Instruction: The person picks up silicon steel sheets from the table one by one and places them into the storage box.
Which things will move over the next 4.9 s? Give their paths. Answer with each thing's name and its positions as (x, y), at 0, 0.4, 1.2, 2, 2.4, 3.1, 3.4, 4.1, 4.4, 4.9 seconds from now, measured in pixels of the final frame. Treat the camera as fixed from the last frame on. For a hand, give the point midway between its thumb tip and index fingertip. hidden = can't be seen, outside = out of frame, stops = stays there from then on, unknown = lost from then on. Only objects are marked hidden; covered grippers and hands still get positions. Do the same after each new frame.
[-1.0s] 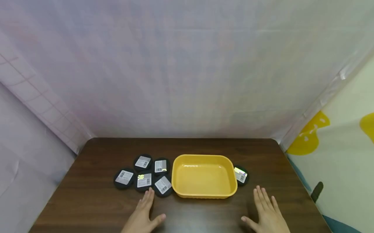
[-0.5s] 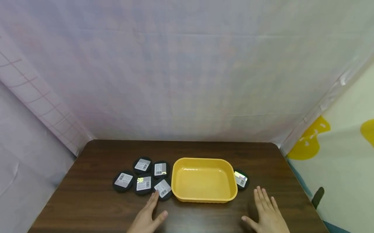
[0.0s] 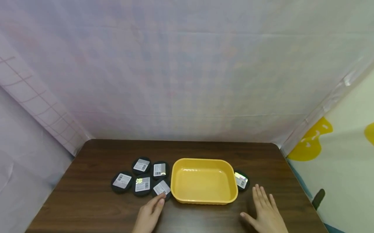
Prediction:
left hand: (163, 195) (167, 193) (170, 187) stops
right hand: (245, 198) (245, 195) (243, 191) (241, 184) (239, 181) (233, 178) (233, 177) (233, 179) stops

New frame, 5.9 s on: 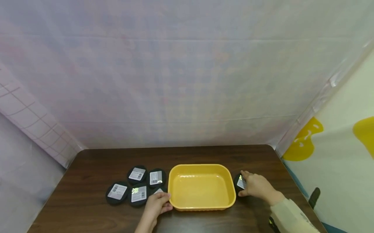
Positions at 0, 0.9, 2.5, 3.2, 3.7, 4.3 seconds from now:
black round steel sheet with white label: (241, 183) (241, 180) (218, 182) (216, 185) (215, 187) (213, 189)
right hand: (238, 183) (237, 179) (214, 182) (213, 185) (213, 187) (210, 189)

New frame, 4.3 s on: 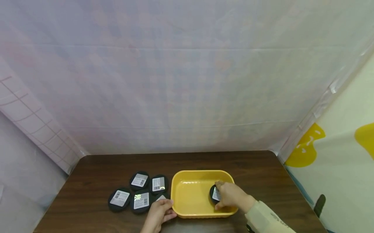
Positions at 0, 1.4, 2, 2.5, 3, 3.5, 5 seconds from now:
right hand: (214, 195) (214, 196) (213, 196) (213, 196) (213, 196) (213, 196) (220, 191)

